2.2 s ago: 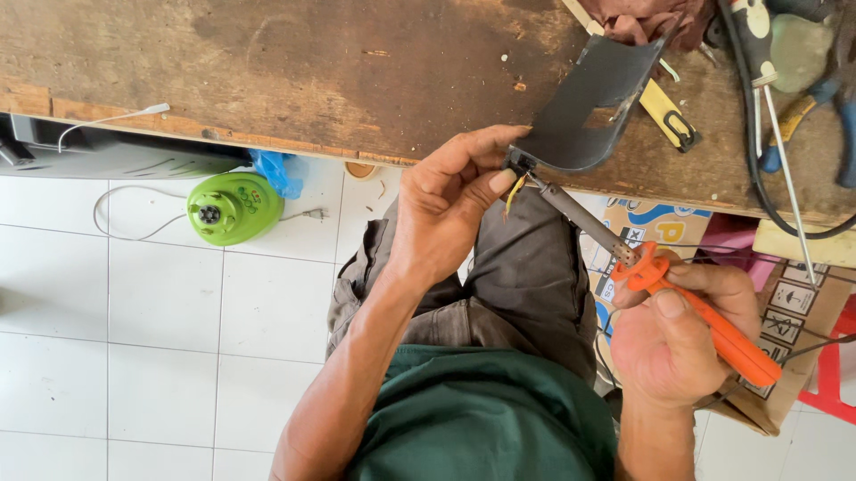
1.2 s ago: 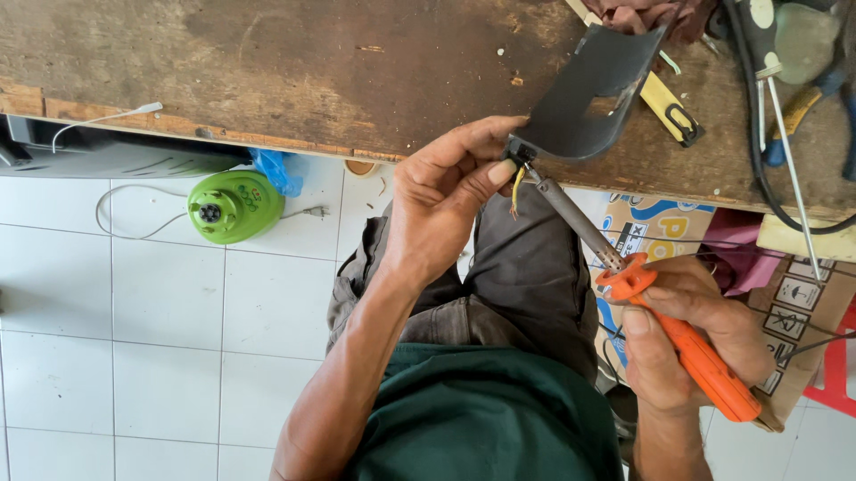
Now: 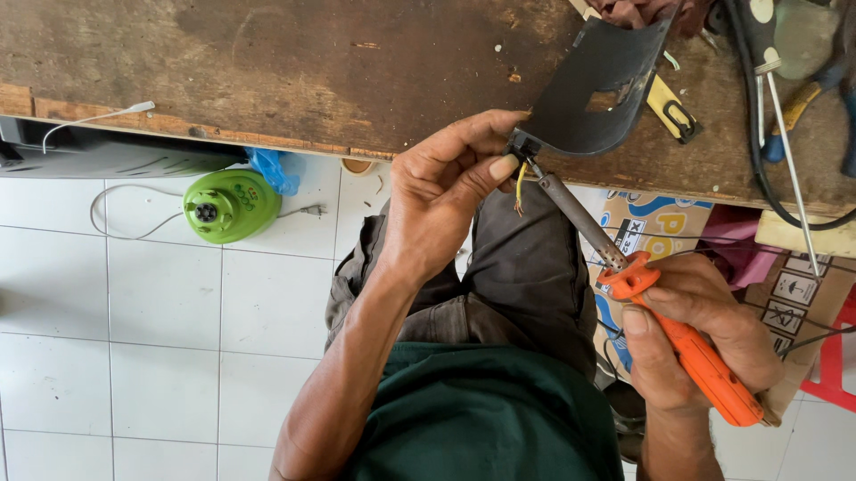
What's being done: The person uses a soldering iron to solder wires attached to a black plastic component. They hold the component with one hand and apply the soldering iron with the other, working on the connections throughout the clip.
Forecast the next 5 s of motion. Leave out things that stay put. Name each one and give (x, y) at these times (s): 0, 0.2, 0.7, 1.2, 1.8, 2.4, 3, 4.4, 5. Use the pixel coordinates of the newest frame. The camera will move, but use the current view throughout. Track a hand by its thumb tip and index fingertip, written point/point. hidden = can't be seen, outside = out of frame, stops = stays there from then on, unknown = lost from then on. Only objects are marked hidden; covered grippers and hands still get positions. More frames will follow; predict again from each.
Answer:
curved black plastic component with wires: (591, 88) (591, 88) (588, 86) (588, 87) (580, 78) (578, 76) (577, 83) (566, 69) (560, 71)
orange-handled soldering iron: (633, 281) (632, 279) (635, 278) (635, 279) (716, 290) (656, 268) (649, 262) (645, 234) (617, 216)
left hand: (512, 162)/(516, 117) (512, 162)/(516, 117) (511, 162)/(516, 115) (513, 162)/(517, 113) (500, 153)/(503, 105) (495, 148)/(502, 101) (499, 156)/(504, 108) (472, 156)/(477, 105) (472, 158)/(478, 111)
right hand: (636, 302)/(635, 295) (634, 304)/(629, 289) (638, 302)/(635, 298) (639, 303)/(636, 296) (724, 319)/(714, 300) (673, 308)/(687, 281) (663, 303)/(674, 273) (684, 263)/(678, 227) (654, 240)/(644, 214)

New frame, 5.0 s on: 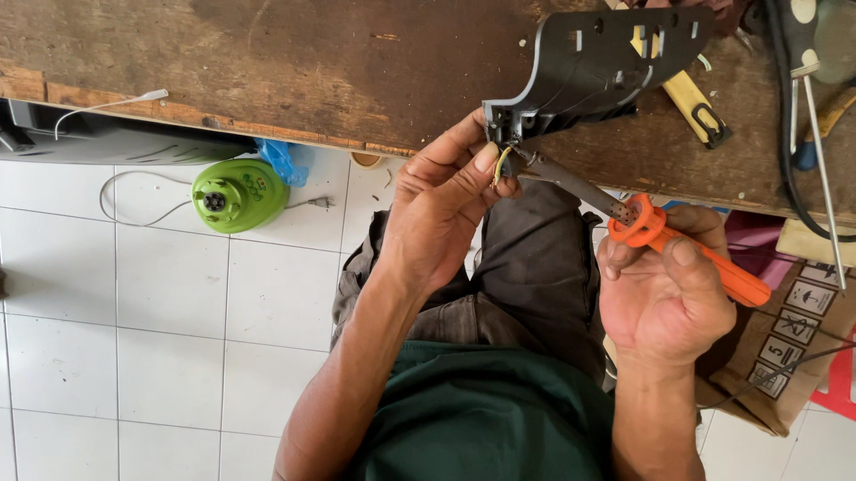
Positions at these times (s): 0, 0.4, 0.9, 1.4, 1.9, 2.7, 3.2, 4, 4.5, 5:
curved black plastic component with wires: (588, 72) (590, 72) (589, 70) (588, 69) (586, 69) (586, 71) (588, 70) (612, 100) (616, 106) (622, 105)
orange-handled soldering iron: (639, 223) (643, 223) (650, 225) (648, 221) (646, 223) (645, 222) (658, 232) (651, 279) (670, 284) (654, 283)
left hand: (493, 159)/(501, 110) (495, 159)/(502, 110) (495, 158)/(500, 109) (493, 157)/(497, 108) (492, 157)/(498, 110) (491, 159)/(495, 112) (491, 158)/(496, 111) (507, 169)/(512, 120) stops
right hand: (678, 249)/(667, 222) (685, 248)/(668, 223) (691, 250)/(675, 226) (689, 244)/(676, 220) (684, 245)/(668, 223) (683, 242)/(668, 222) (696, 259)/(688, 228) (674, 315)/(693, 292) (694, 320)/(714, 298) (677, 320)/(700, 298)

